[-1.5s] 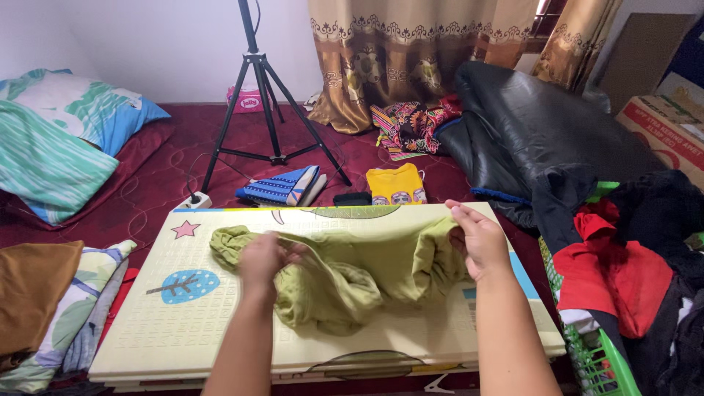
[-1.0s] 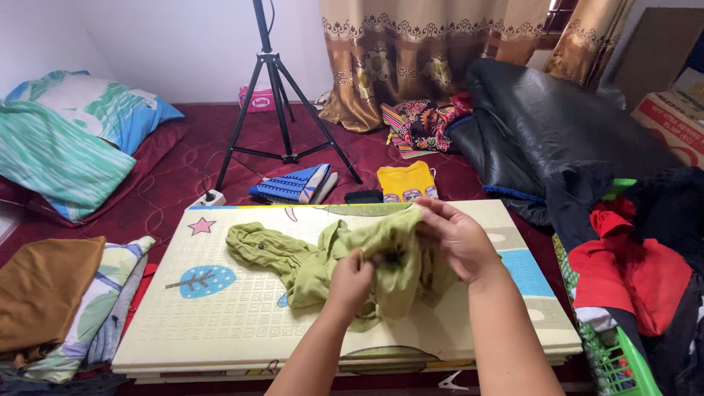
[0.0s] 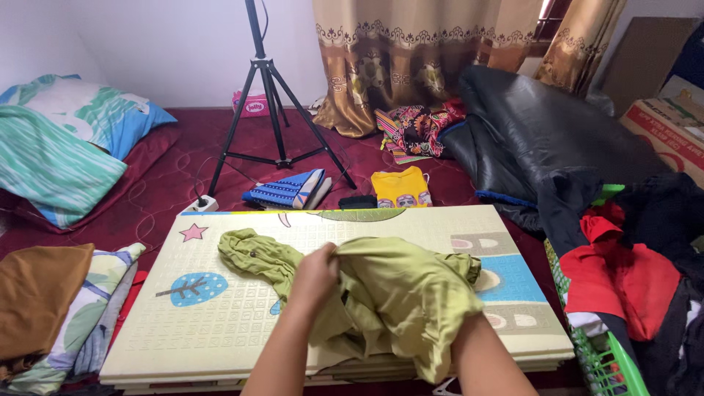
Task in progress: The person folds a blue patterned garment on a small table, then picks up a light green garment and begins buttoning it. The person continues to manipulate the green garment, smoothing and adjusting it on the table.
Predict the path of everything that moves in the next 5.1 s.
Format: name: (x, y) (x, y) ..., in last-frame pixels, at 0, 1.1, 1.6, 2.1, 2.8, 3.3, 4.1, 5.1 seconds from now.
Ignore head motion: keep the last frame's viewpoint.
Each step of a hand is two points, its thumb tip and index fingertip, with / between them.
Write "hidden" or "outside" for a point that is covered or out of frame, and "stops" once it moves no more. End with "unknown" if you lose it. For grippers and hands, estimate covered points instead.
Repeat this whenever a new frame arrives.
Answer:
light green buttoned garment: (368, 286) (342, 286) (345, 288) (329, 283) (346, 281) (344, 283) (321, 277) (339, 275)
left hand: (334, 258)/(333, 246) (360, 248)/(368, 247) (353, 243)/(357, 230) (376, 261)/(380, 247) (360, 273)/(358, 273) (342, 248)/(342, 251) (376, 251)/(378, 247) (352, 273)/(359, 251)
right hand: (402, 250)/(389, 255) (389, 246)/(383, 249) (391, 247)/(385, 229) (381, 253)/(372, 262) (397, 244)/(383, 243) (392, 252)/(386, 255) (394, 226)/(385, 237) (411, 235)/(392, 232)

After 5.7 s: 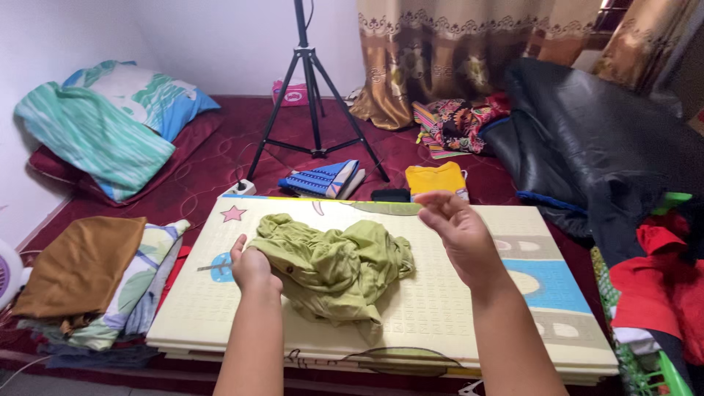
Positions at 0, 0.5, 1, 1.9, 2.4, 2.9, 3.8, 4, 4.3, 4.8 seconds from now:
light green buttoned garment: (333, 267) (340, 271) (353, 272) (364, 267) (376, 280) (379, 282) (389, 298) (388, 285) (395, 282) (396, 282)
left hand: (259, 247)/(247, 233) (317, 298)/(303, 264) (208, 233)/(200, 229) (245, 242)/(244, 236) (311, 272)/(284, 258) (310, 259)/(312, 270) (389, 279)/(397, 274) (340, 289)/(348, 269) (340, 316)/(343, 302) (345, 270)/(330, 263)
right hand: (427, 216)/(424, 203) (393, 269)/(401, 262) (577, 213)/(589, 204) (490, 225)/(472, 231) (473, 236)/(476, 227) (426, 277)/(435, 278) (397, 292)/(383, 258) (411, 271)/(396, 256) (427, 257)/(421, 247) (453, 275)/(461, 258)

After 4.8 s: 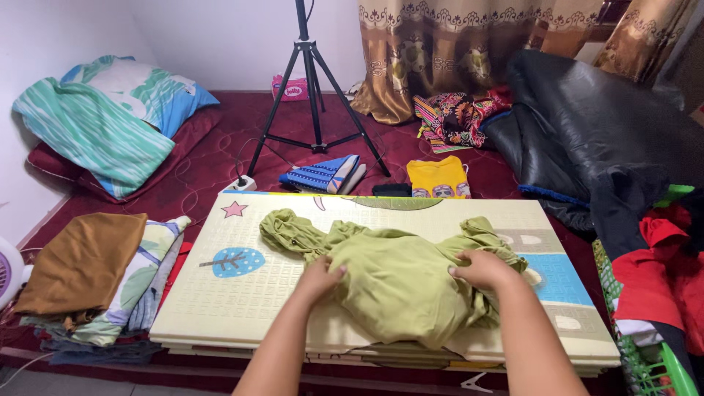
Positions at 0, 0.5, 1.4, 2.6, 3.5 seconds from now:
light green buttoned garment: (396, 277) (393, 280) (396, 279) (393, 270) (389, 205)
left hand: (344, 265)/(330, 259) (341, 275)/(334, 269) (355, 276)/(353, 273) (321, 241)/(318, 238) (266, 182)/(254, 196)
right hand: (453, 270)/(461, 253) (436, 276)/(441, 265) (448, 265)/(453, 251) (463, 238)/(468, 230) (408, 105)/(404, 76)

